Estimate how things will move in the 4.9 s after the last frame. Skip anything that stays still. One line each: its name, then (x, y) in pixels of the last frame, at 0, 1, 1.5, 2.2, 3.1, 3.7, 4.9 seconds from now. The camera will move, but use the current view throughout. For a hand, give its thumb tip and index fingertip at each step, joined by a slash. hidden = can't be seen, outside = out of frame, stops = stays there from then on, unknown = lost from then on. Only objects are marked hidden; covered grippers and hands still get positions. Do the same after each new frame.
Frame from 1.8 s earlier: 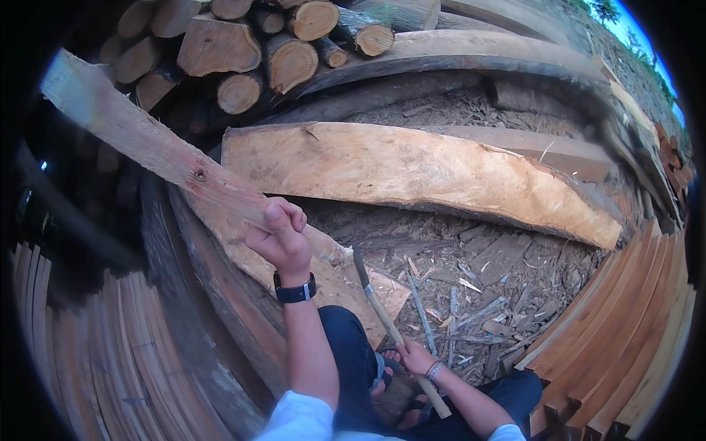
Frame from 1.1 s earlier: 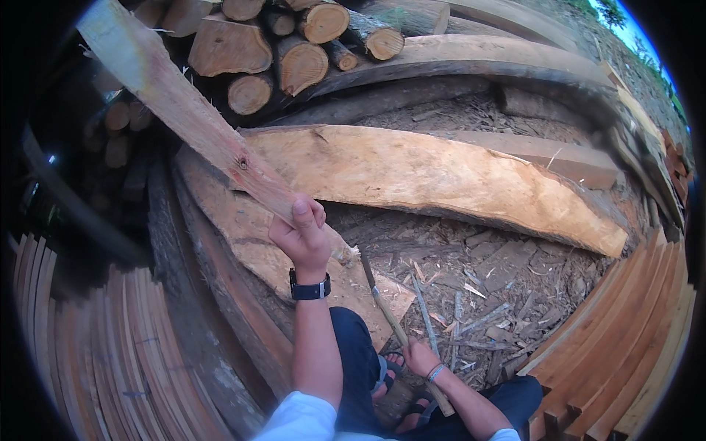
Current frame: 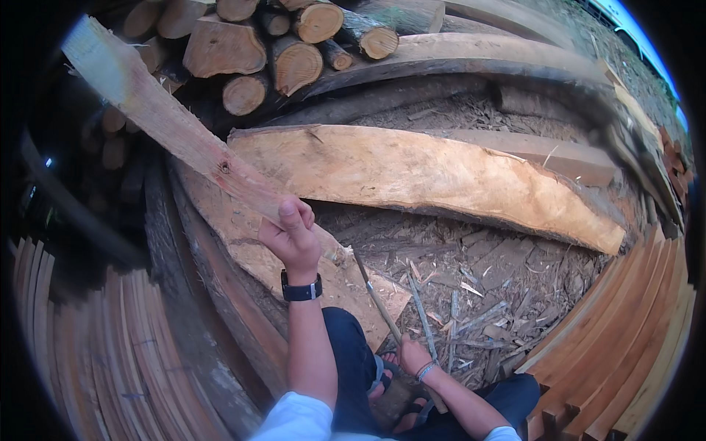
long narrow wooden plank with a knot: (224, 168) (224, 168) (211, 169) hidden hidden (173, 178) (175, 174)

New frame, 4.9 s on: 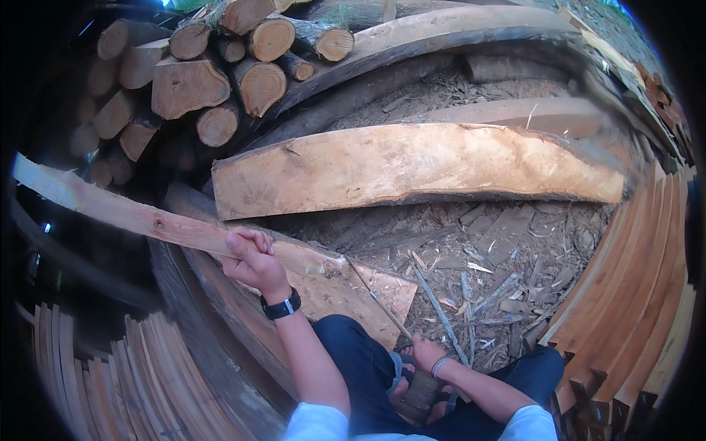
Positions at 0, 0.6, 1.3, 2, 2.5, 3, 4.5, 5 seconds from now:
long narrow wooden plank with a knot: (159, 224) (157, 241) (191, 225) (206, 212) (202, 212) (199, 212) (214, 205) (205, 205)
machete with long wooden handle: (390, 316) (398, 310) (395, 284) (407, 315) (403, 314) stops
left hand: (227, 239)/(253, 239) (227, 245)/(256, 241) (262, 233)/(286, 233) (272, 228)/(296, 228) unknown
right hand: (411, 350)/(420, 342) (410, 340)/(417, 339) (411, 332)/(420, 329) (414, 342)/(423, 337) (416, 341)/(424, 333) (415, 341)/(424, 334) stops

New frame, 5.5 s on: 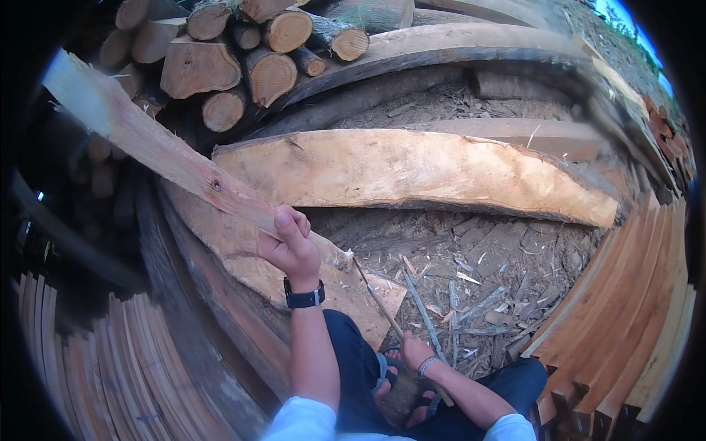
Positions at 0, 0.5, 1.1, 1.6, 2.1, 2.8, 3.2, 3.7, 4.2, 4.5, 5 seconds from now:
long narrow wooden plank with a knot: (215, 184) (210, 188) (207, 184) (211, 184) (210, 187) (198, 188) (192, 201) (211, 190) (219, 190) (222, 189) (147, 217)
machete with long wooden handle: (389, 316) (395, 321) (386, 320) (394, 323) (386, 319) (385, 323) (388, 317) (394, 292) (399, 275) (390, 316) (402, 287)
left hand: (275, 212)/(300, 222) (270, 215)/(294, 222) (269, 214)/(291, 221) (267, 213)/(290, 222) (266, 215)/(291, 226) (261, 220)/(285, 222) (253, 224)/(281, 222) (273, 213)/(298, 221) (281, 216)/(301, 219) (281, 215)/(301, 219) (212, 237)/(247, 232)
right hand: (400, 341)/(408, 339) (403, 334)/(402, 344) (398, 348)/(407, 344) (403, 344)/(410, 339) (396, 344)/(398, 352) (397, 353)/(407, 346) (398, 343)/(406, 344) (404, 334)/(412, 333) (402, 327)/(410, 325) (399, 338)/(406, 339) (413, 322)/(418, 318)

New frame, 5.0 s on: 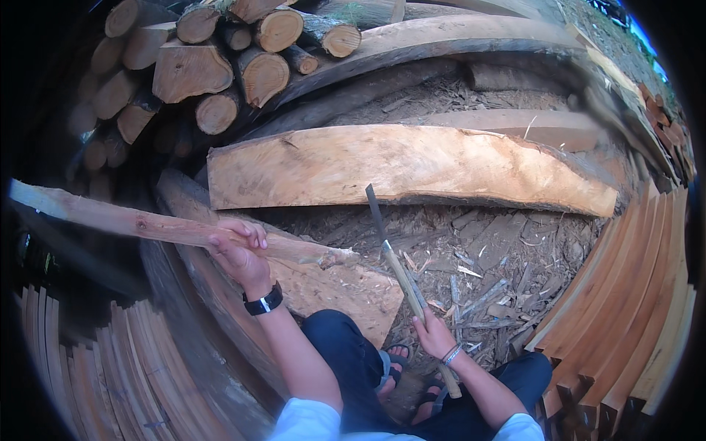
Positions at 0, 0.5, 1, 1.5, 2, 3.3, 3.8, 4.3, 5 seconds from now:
long narrow wooden plank with a knot: (141, 224) (117, 247) (120, 247) (124, 245) (122, 246) (126, 238) (124, 238) (126, 236) (130, 234)
machete with long wooden handle: (405, 283) (393, 317) (393, 314) (393, 316) (389, 320) (403, 318) (395, 311) stops
left hand: (207, 241)/(244, 234) (173, 258)/(209, 252) (172, 257)/(208, 251) (173, 256)/(207, 255) (174, 254)/(209, 250) (182, 250)/(221, 246) (182, 249)/(222, 246) (186, 248)/(227, 245) (187, 248)/(228, 244)
right hand: (417, 318)/(423, 314) (401, 336)/(408, 334) (403, 336)/(410, 333) (404, 339)/(411, 336) (403, 346)/(408, 340) (412, 338)/(416, 332) stops

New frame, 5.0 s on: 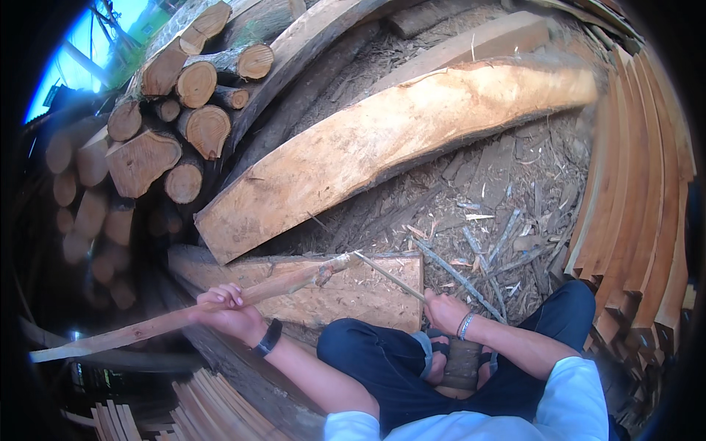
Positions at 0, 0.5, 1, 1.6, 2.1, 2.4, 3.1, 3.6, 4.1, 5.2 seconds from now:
left hand: (187, 321)/(220, 303) (189, 320)/(223, 302) (186, 321)/(220, 303) (191, 317)/(226, 300) (193, 320)/(226, 301) (197, 313)/(233, 297) (199, 314)/(234, 295) (207, 306)/(242, 288) (203, 307)/(239, 290) (193, 310)/(228, 295)
right hand: (433, 310)/(436, 303) (439, 312)/(442, 305) (431, 308)/(437, 303) (437, 310)/(443, 304) (424, 309)/(432, 312) (437, 313)/(445, 308) (437, 312)/(440, 306) (432, 311)/(438, 305) (433, 318)/(439, 310) (420, 311)/(423, 314)

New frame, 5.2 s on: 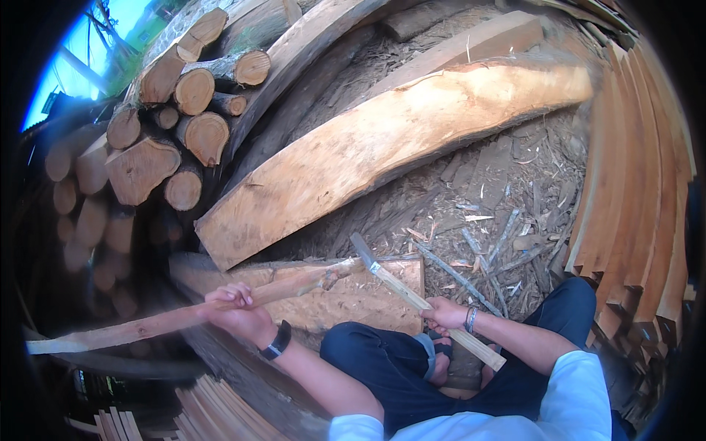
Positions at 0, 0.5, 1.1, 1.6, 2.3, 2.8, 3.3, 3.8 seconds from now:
long narrow wooden plank with a knot: (141, 329) (141, 322) (140, 322) (146, 331) (149, 320) (151, 331) (157, 316) (154, 323)
machete with long wooden handle: (417, 300) (423, 300) (421, 300) (418, 301) (426, 304) (416, 304) (419, 295) (395, 276)
left hand: (195, 317)/(229, 301) (202, 311)/(236, 293) (203, 312)/(238, 294) (201, 318)/(234, 301) (211, 309)/(244, 291) (209, 316)/(242, 297) (212, 306)/(247, 288) (210, 312)/(243, 294)
right hand: (420, 313)/(423, 316) (437, 316)/(444, 309) (440, 317)/(444, 311) (427, 315)/(435, 312) (437, 316)/(444, 309) (430, 317)/(437, 325) (431, 309)/(439, 305) (425, 307)/(434, 302)

